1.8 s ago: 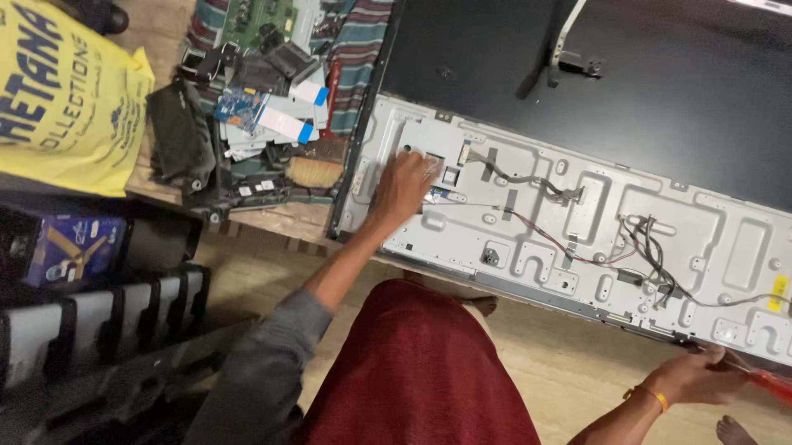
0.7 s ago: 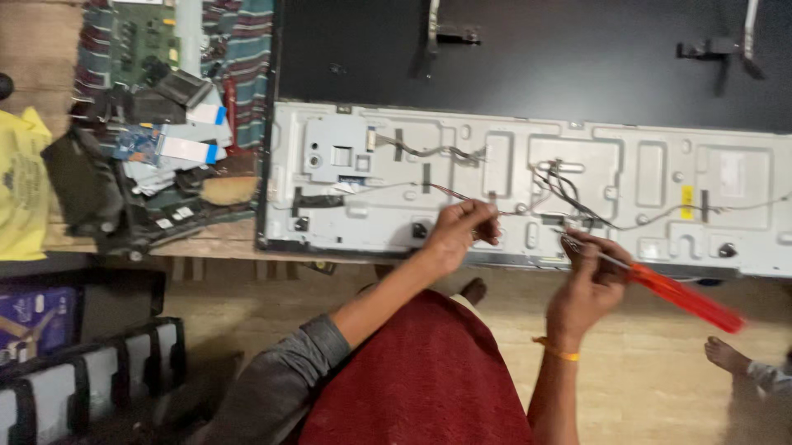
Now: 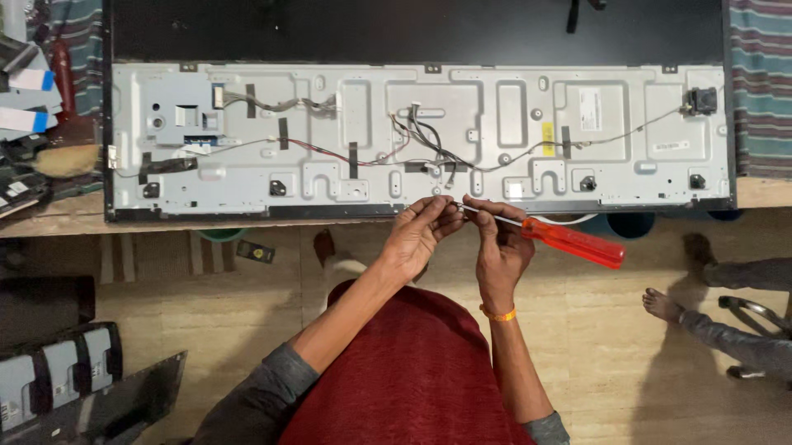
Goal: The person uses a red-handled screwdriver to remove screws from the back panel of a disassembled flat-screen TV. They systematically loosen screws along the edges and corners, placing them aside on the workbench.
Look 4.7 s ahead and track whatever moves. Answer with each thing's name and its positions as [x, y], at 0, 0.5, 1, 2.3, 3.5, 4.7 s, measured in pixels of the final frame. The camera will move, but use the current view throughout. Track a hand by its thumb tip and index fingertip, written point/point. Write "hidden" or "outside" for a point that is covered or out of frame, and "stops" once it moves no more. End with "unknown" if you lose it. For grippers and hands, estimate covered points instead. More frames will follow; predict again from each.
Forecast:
red-handled screwdriver: [542, 231] [587, 264] [596, 227] [681, 158] [670, 200] [591, 218]
left hand: [438, 203]/[447, 199] [488, 226]/[495, 225] [511, 206]/[510, 214] [401, 207]/[411, 219] [349, 164]/[352, 172] [268, 64]/[264, 42]
right hand: [483, 210]/[484, 206] [533, 241]/[534, 231] [548, 217]/[545, 208] [642, 156]/[638, 155] [625, 191]/[632, 192] [548, 196]/[563, 194]

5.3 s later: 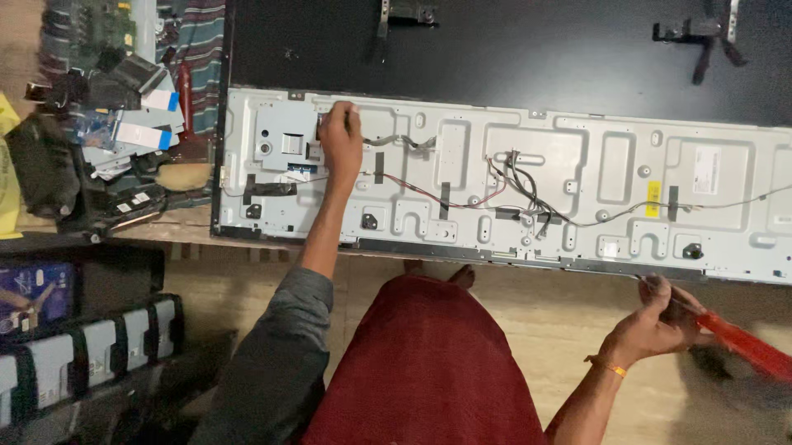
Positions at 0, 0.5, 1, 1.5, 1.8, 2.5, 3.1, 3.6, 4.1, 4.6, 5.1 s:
red-handled screwdriver: [720, 329] [713, 317] [730, 312] outside outside outside outside outside outside outside outside
left hand: [357, 109]/[356, 112] [386, 134]/[389, 135] [468, 151]/[463, 146] [668, 245]/[673, 249] [761, 290]/[760, 294] outside outside [746, 317]/[736, 337] [747, 315]/[742, 336] [743, 315]/[737, 336] [757, 317]/[751, 338]
right hand: [666, 287]/[678, 290] [657, 274]/[663, 278] [666, 267]/[672, 266] [787, 294]/[789, 288] outside outside outside outside outside outside outside

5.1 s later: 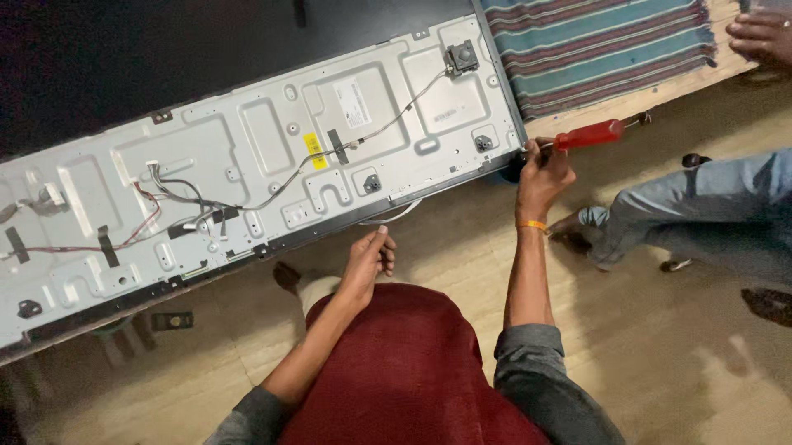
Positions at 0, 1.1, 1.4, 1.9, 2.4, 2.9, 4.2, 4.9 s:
red-handled screwdriver: [573, 138] [578, 141] [584, 178] [140, 170] outside [29, 173] outside outside
left hand: [383, 229]/[391, 248] [363, 231]/[374, 251] [311, 225]/[325, 244] outside outside outside outside outside
right hand: [534, 143]/[541, 140] [537, 145]/[548, 155] [549, 169]/[576, 167] [134, 216]/[147, 215] outside [24, 209]/[33, 212] outside outside

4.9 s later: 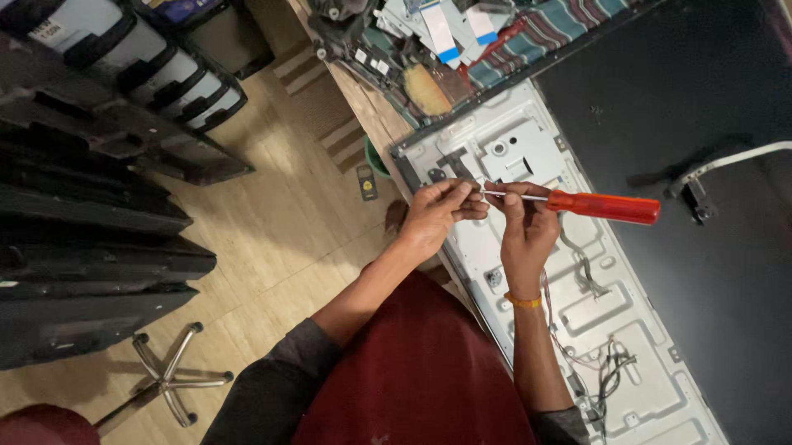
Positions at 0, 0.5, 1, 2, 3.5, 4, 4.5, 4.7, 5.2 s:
red-handled screwdriver: [568, 201] [505, 164] [461, 179] [423, 124] [624, 222] [620, 281] [643, 265] [636, 215] [536, 140]
left hand: [462, 189]/[474, 193] [419, 163]/[430, 166] [396, 177]/[407, 189] [366, 141]/[376, 151] [450, 83]/[447, 84] [571, 116]/[570, 104] [560, 138]/[559, 134] [523, 162]/[523, 169] [453, 129]/[461, 136]
right hand: [512, 194]/[508, 189] [454, 160]/[452, 156] [421, 181]/[418, 173] [400, 135]/[407, 128] [577, 199]/[579, 194] [583, 248]/[580, 246] [609, 231]/[600, 227] [595, 187]/[589, 185] [490, 121]/[486, 121]

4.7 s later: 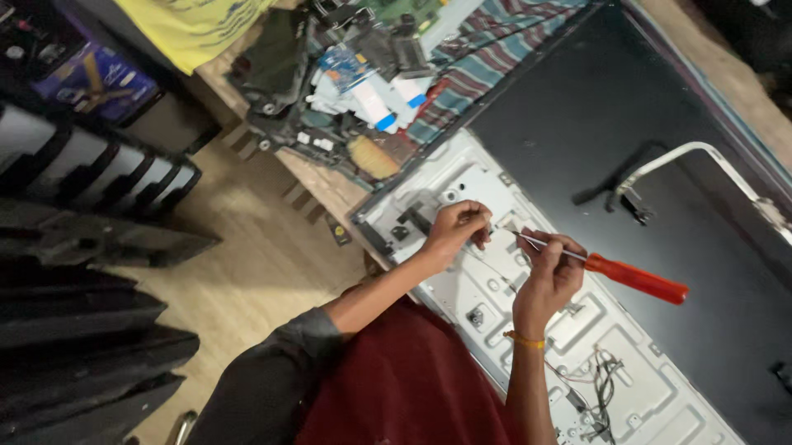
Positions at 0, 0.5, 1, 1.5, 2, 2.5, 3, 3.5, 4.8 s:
red-handled screwdriver: [601, 265] [494, 219] [480, 214] [464, 157] [437, 147] [435, 148] [436, 147] [547, 282] [506, 154]
left hand: [487, 217]/[488, 222] [414, 203]/[423, 206] [406, 200]/[414, 201] [374, 183]/[386, 190] [351, 183]/[364, 194] [353, 171]/[363, 181] [385, 125]/[389, 132] [504, 155]/[505, 147] [424, 144]/[431, 152]
right hand: [558, 243]/[552, 239] [447, 206]/[443, 204] [436, 201]/[435, 198] [426, 159]/[425, 158] [408, 152]/[411, 138] [407, 152]/[412, 141] [414, 151]/[420, 155] [505, 244]/[510, 244] [460, 144]/[459, 143]

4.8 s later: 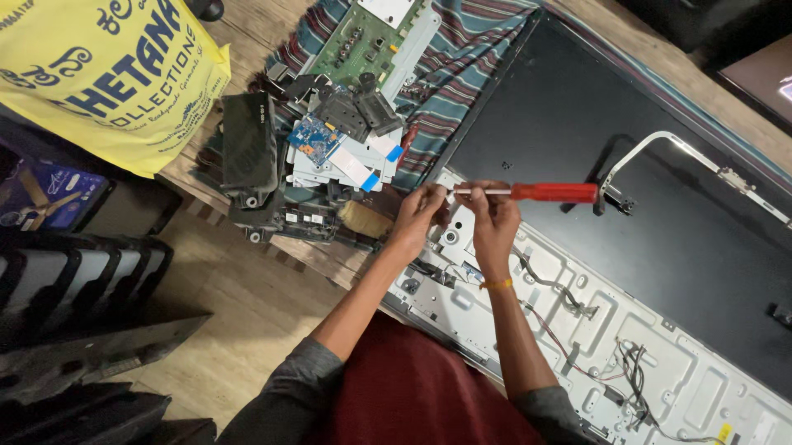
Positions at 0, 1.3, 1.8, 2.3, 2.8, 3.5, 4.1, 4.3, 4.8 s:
red-handled screwdriver: [526, 192] [482, 111] [488, 120] [634, 269] [592, 210] [532, 170] [547, 63] [540, 46] [537, 38]
left hand: [437, 189]/[444, 194] [425, 200]/[432, 213] [448, 190]/[444, 192] [497, 170]/[496, 168] [478, 176]/[480, 180] [454, 170]/[457, 174] [468, 167]/[462, 169] stops
right hand: [479, 189]/[475, 186] [459, 128]/[468, 119] [467, 130]/[473, 128] [592, 238]/[596, 235] [547, 193]/[545, 190] [489, 166]/[488, 162] [519, 69]/[517, 67] [514, 60]/[515, 60] [510, 56]/[517, 43]

